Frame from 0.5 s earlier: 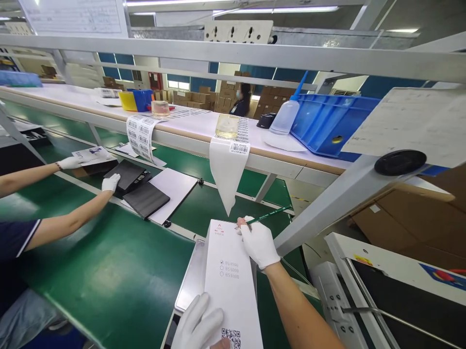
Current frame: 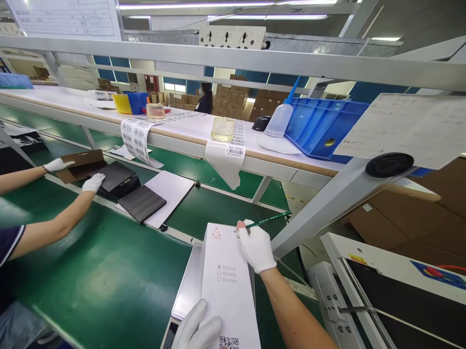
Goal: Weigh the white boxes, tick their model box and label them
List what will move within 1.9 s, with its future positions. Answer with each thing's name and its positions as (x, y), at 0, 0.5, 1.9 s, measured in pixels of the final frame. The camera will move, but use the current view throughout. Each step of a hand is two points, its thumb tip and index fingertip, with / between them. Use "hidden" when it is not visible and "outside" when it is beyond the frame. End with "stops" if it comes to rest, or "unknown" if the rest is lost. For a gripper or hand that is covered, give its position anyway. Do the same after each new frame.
green pen: (264, 221) (322, 228) (262, 237)
small barcode sticker: (234, 151) (234, 151) (237, 228)
right hand: (238, 218)/(238, 232) (275, 200)/(263, 203) (241, 220)/(245, 230)

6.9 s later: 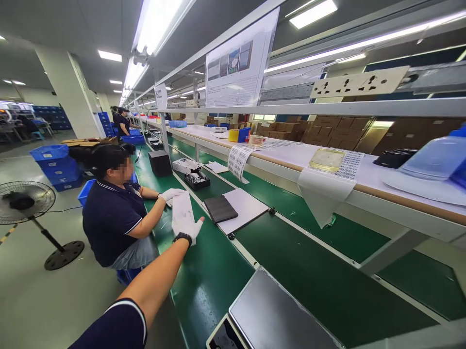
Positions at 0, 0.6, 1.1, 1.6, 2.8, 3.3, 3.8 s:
white product box: (183, 215) (205, 251) (225, 260) (301, 323) (306, 327) hidden hidden
green pen: hidden hidden outside outside outside (411, 320) (385, 282)
left hand: (200, 217)/(188, 213) (203, 277)/(182, 251) (212, 281)/(201, 247) (221, 284)/(223, 282) (269, 295)/(278, 292) unknown

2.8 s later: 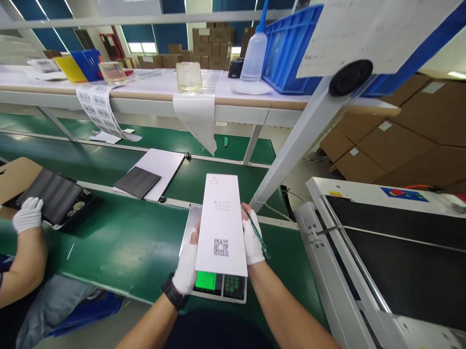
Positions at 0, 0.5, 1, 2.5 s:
white product box: (221, 224) hidden hidden (207, 185)
green pen: (258, 236) (257, 181) (247, 167) (209, 127)
right hand: (243, 209)/(241, 204) (228, 176)/(228, 184) (223, 169)/(223, 181) (201, 100)/(205, 94)

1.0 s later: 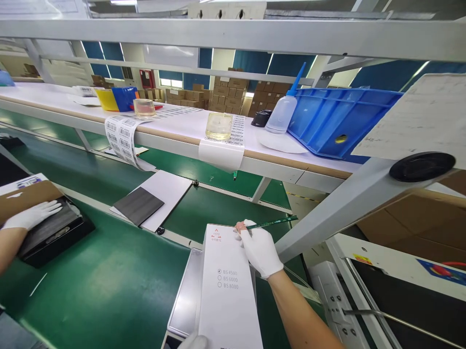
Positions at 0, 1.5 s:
green pen: (267, 224) (234, 178)
barcode label backing strip: (221, 155) (222, 167)
right hand: (239, 221)/(236, 233) (229, 151)/(234, 145)

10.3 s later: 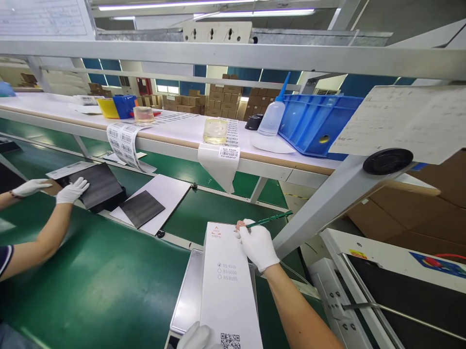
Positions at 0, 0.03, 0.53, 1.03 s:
white product box: (229, 286) (229, 286) (230, 267) (230, 267)
green pen: (265, 220) (265, 221) (272, 225) (239, 179)
left hand: outside/(208, 309) (185, 339)/(193, 291) (207, 175)/(200, 163) (218, 152)/(202, 145)
right hand: (239, 219)/(237, 231) (240, 219)/(238, 231) (262, 188)/(254, 182) (236, 147)/(240, 151)

